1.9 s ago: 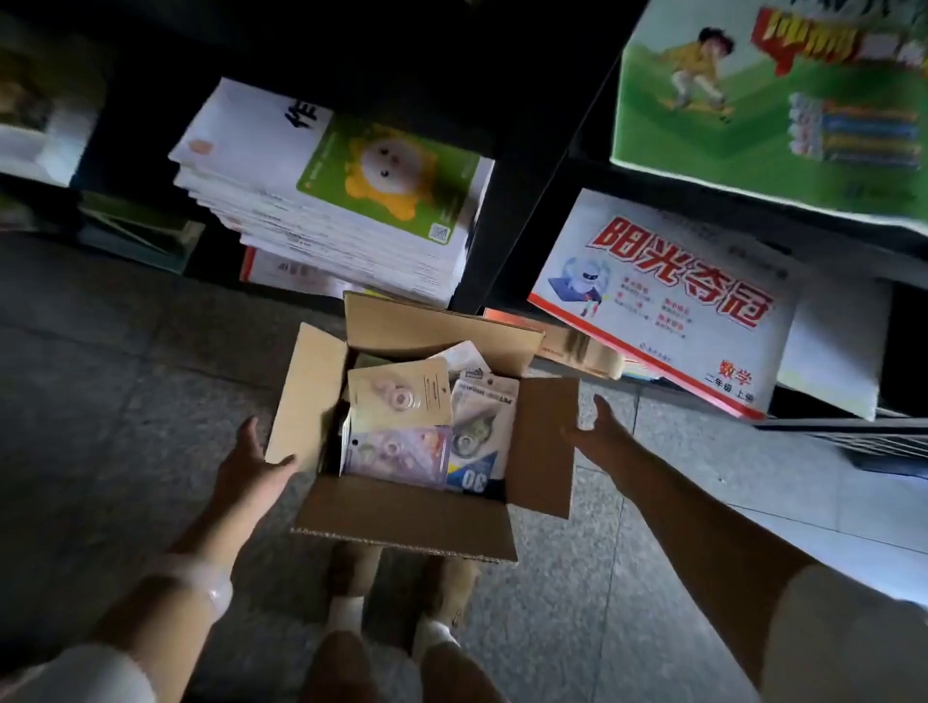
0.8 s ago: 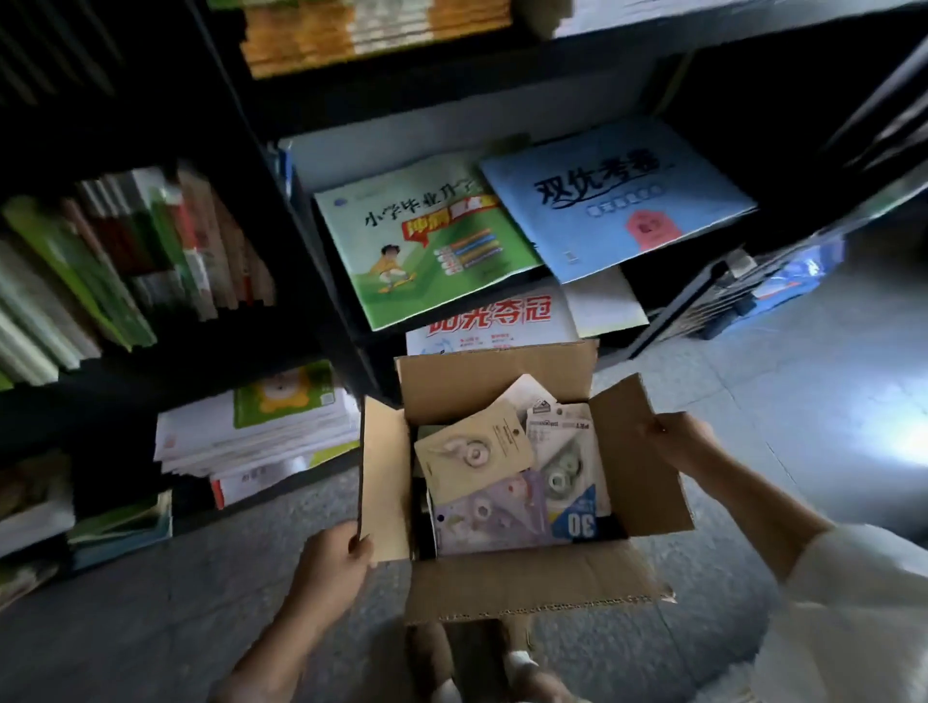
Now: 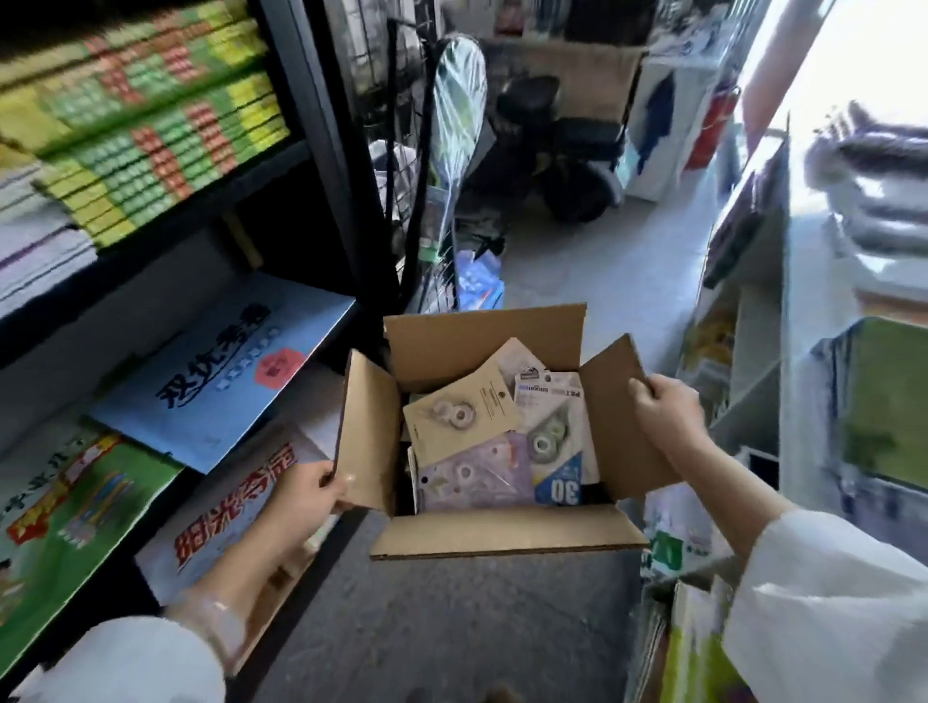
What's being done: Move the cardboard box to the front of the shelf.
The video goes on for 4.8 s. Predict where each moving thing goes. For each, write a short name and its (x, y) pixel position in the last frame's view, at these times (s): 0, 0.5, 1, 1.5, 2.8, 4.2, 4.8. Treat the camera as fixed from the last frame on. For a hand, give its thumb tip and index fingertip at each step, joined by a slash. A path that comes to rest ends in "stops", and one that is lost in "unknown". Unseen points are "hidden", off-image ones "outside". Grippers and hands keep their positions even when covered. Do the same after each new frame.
open cardboard box: (497, 442) (565, 320) (601, 205) (585, 131) (387, 52) (238, 53) (143, 88)
left hand: (346, 479)/(352, 490) (463, 326)/(450, 321) (518, 207)/(518, 200) (519, 150)/(519, 143) (372, 72)/(378, 81) (214, 67)/(219, 58) (163, 112)/(167, 103)
right hand: (636, 379)/(636, 407) (670, 277)/(667, 293) (694, 171)/(690, 184) (648, 88)/(647, 103) (379, 10)/(391, 12) (227, 22)/(238, 29) (112, 60)/(123, 59)

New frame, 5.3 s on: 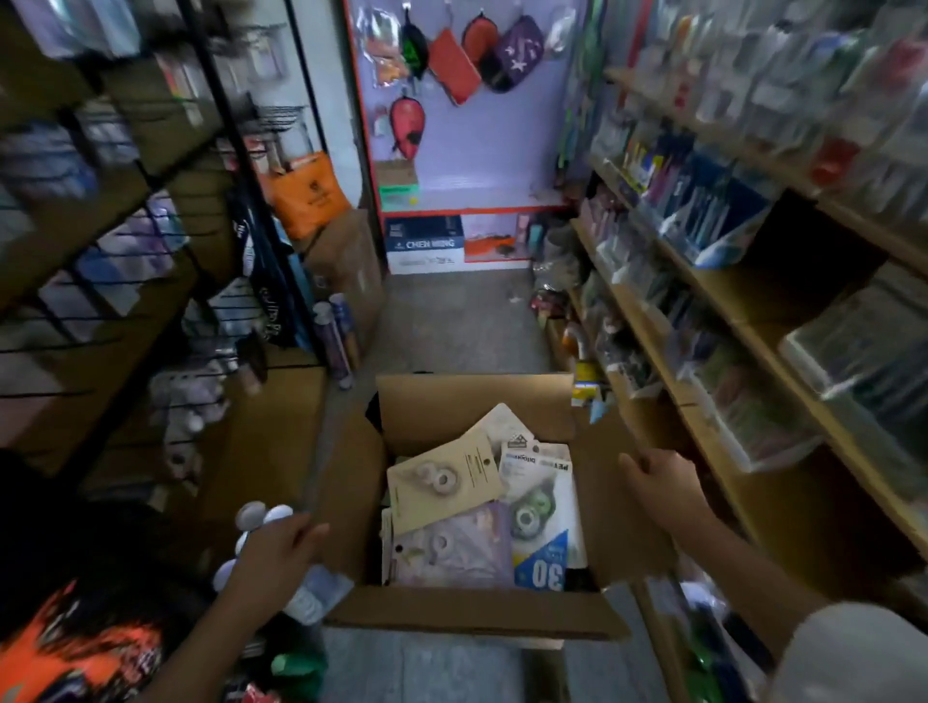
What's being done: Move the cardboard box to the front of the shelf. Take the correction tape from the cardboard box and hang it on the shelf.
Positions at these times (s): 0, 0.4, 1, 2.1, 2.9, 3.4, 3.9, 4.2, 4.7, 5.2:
open cardboard box: (481, 515) (437, 361) (288, 231) hidden hidden hidden hidden (299, 397) stops
cream correction tape pack: (442, 480) (442, 480) (442, 480) (442, 480) (442, 480) (442, 480) (442, 480) (442, 480) (442, 480) (285, 420)
left hand: (324, 526)/(328, 541) (317, 430)/(322, 439) (193, 278)/(198, 290) unknown
right hand: (622, 453)/(628, 484) (514, 273)/(533, 282) (347, 164)/(374, 180) unknown

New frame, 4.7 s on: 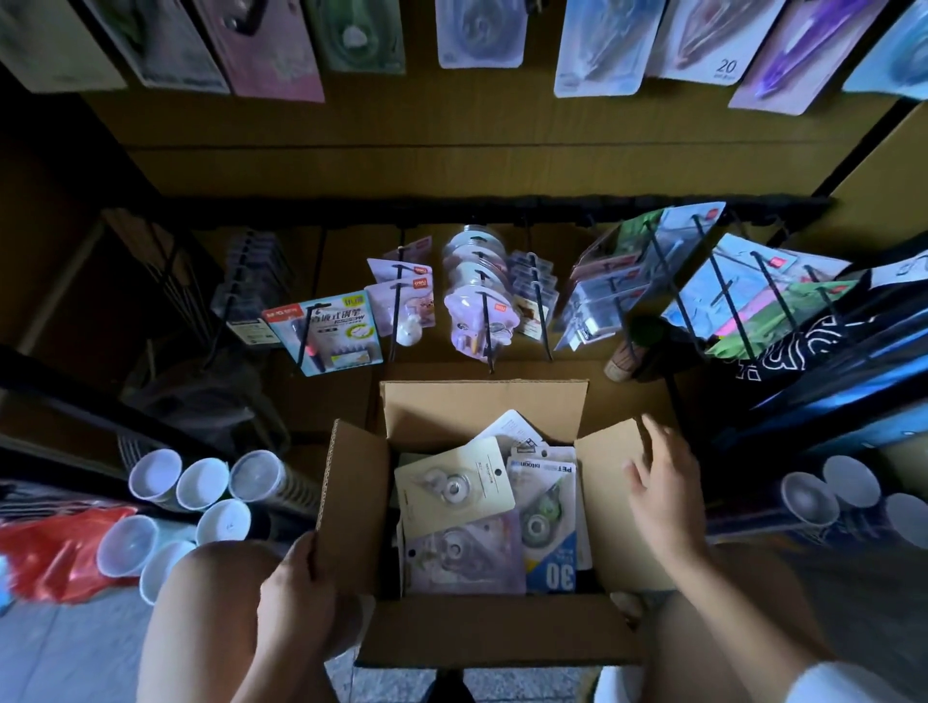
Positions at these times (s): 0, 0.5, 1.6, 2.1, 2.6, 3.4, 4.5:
cream correction tape pack: (454, 487) (435, 489) outside outside outside outside outside
left hand: (318, 560)/(319, 530) (314, 525)/(323, 490) outside unknown
right hand: (627, 463)/(640, 429) (494, 473)/(496, 485) (543, 305)/(543, 326) unknown

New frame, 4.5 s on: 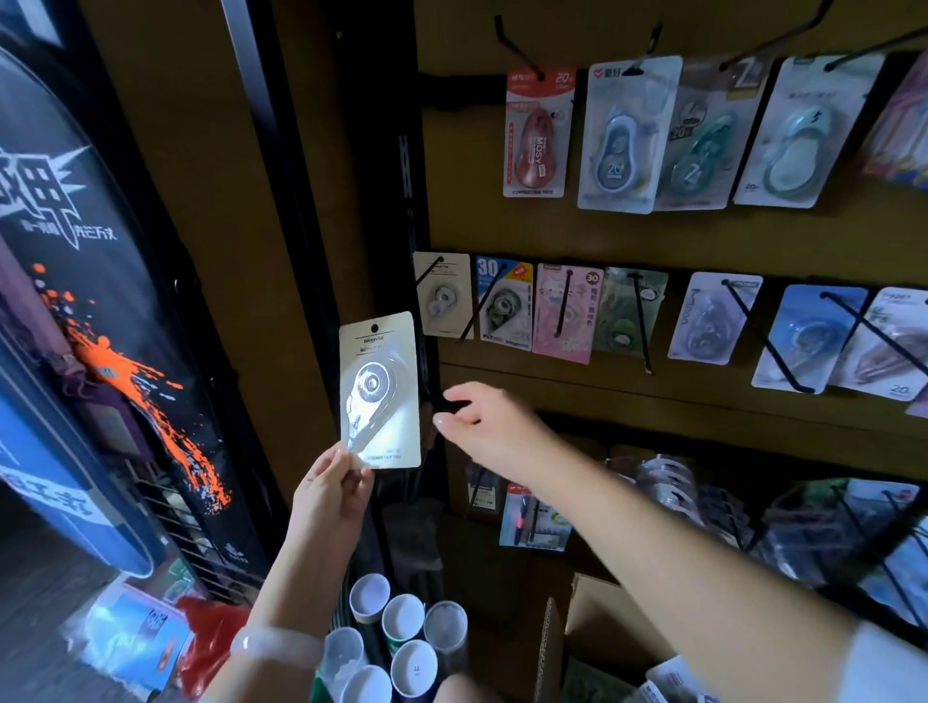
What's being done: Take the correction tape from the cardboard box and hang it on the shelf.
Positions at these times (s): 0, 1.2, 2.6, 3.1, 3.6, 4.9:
cream correction tape pack: (380, 390) (391, 378) (389, 404) (387, 397) (389, 384) (425, 316)
left hand: (349, 447)/(362, 437) (328, 496)/(344, 485) (373, 396)/(351, 354) (357, 372)/(347, 336) (366, 352)/(388, 356) (419, 354)/(416, 362)
right hand: (435, 412)/(436, 392) (432, 381)/(436, 396) (429, 411)/(435, 431) (431, 399)/(432, 416) (416, 383)/(422, 405) (469, 396)/(472, 361)

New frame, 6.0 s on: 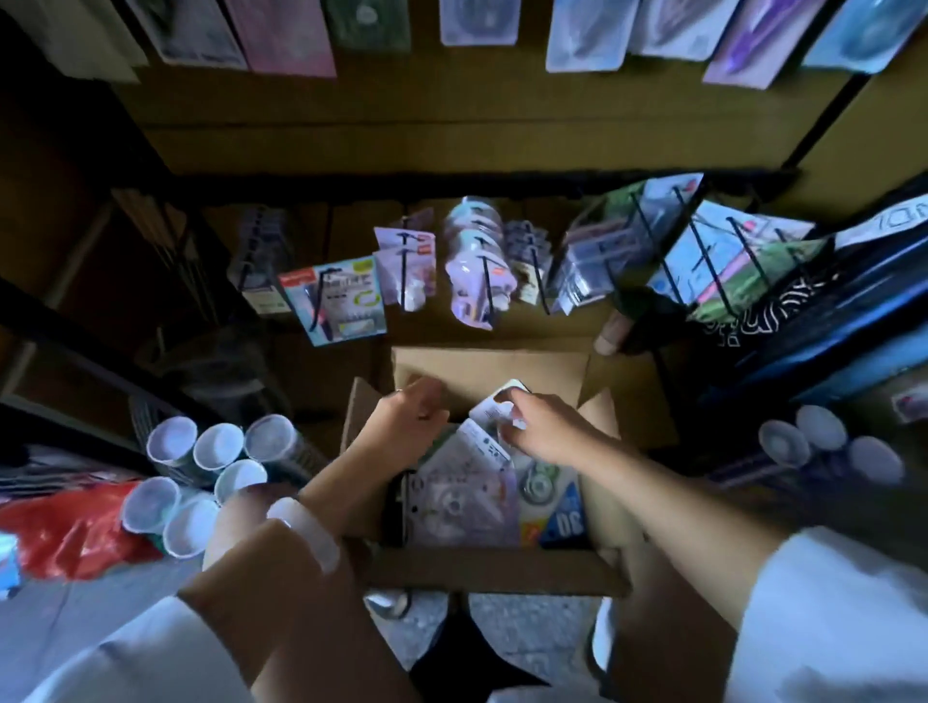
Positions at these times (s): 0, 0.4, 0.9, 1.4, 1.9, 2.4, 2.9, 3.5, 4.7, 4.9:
purple cartoon correction tape pack: (460, 506) (460, 506) (460, 506) (480, 518) (456, 362) (374, 299) (449, 216) (369, 217) (364, 282) (363, 294)
pale blue correction tape pack with white back: (473, 449) (473, 449) (473, 449) (468, 436) (461, 418) (451, 391) (411, 326) (357, 349) (217, 376) (274, 488)
green panda correction tape pack: hidden hidden hidden (454, 463) (421, 445) (414, 430) (404, 387) (386, 410) (230, 462) (185, 518)
left hand: (444, 412)/(446, 384) (472, 481)/(448, 423) (454, 519)/(481, 452) (458, 520)/(471, 477) (458, 385)/(448, 366) (405, 311)/(405, 282) (396, 307)/(408, 277) (330, 270)/(363, 258) (230, 150)/(354, 279) (308, 271)/(378, 333)
right hand: (498, 425)/(495, 398) (535, 459)/(527, 440) (533, 452)/(526, 439) (541, 444)/(539, 448) (531, 366)/(522, 375) (443, 295)/(473, 261) (509, 233)/(498, 261) (441, 245)/(425, 253) (322, 125)/(375, 121) (303, 133)/(333, 84)

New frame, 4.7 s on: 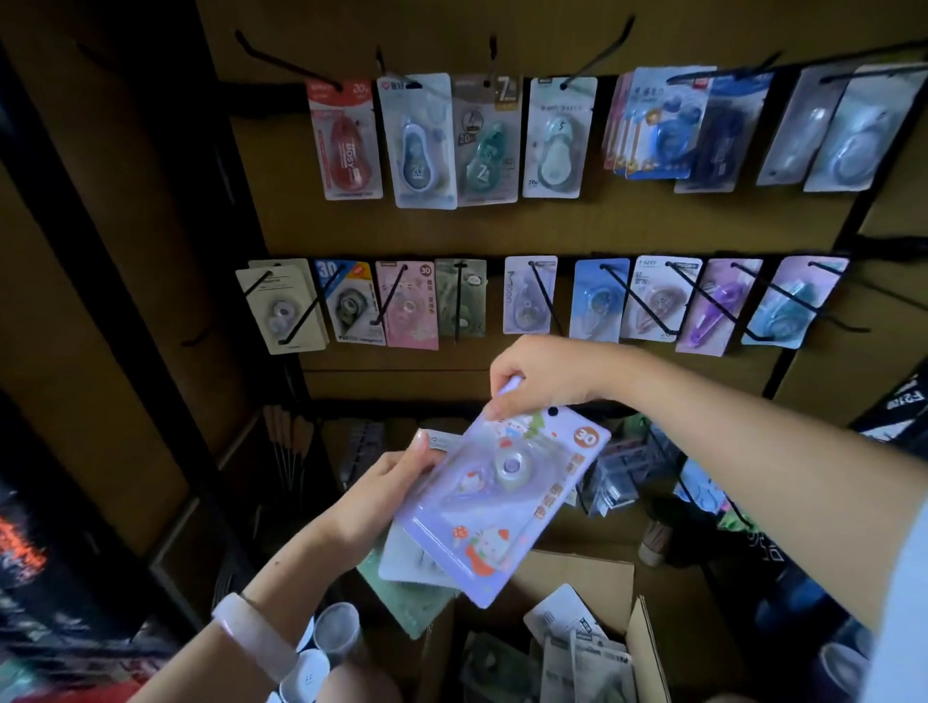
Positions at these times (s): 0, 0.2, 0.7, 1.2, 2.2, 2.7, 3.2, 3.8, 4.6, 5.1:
purple cartoon correction tape pack: (503, 486) (511, 491) (447, 408) (380, 387) (406, 309) stops
pale blue correction tape pack with white back: (423, 529) (467, 577) (434, 498) (300, 487) (324, 425) (370, 417) (419, 405) (452, 458) (684, 374) (758, 265)
green panda correction tape pack: (406, 587) (411, 601) (388, 528) (287, 552) (312, 474) (385, 480) (409, 493) (440, 522) (600, 416) (658, 312)
left hand: (438, 425)/(473, 482) (485, 481)/(497, 511) (408, 420)/(438, 433) (277, 474)/(303, 460) (309, 414)/(328, 398) (355, 395)/(353, 362) (383, 461)/(403, 449) (429, 418)/(439, 430) (592, 372)/(614, 358) (623, 290)/(681, 254)
right hand: (472, 412)/(495, 411) (464, 415)/(474, 392) (488, 393)/(486, 411) (417, 363)/(431, 386) (426, 301)/(433, 317) (377, 399)/(390, 413) (449, 424)/(455, 418) (488, 439)/(487, 429) (721, 369)/(732, 388) (800, 261)/(797, 281)

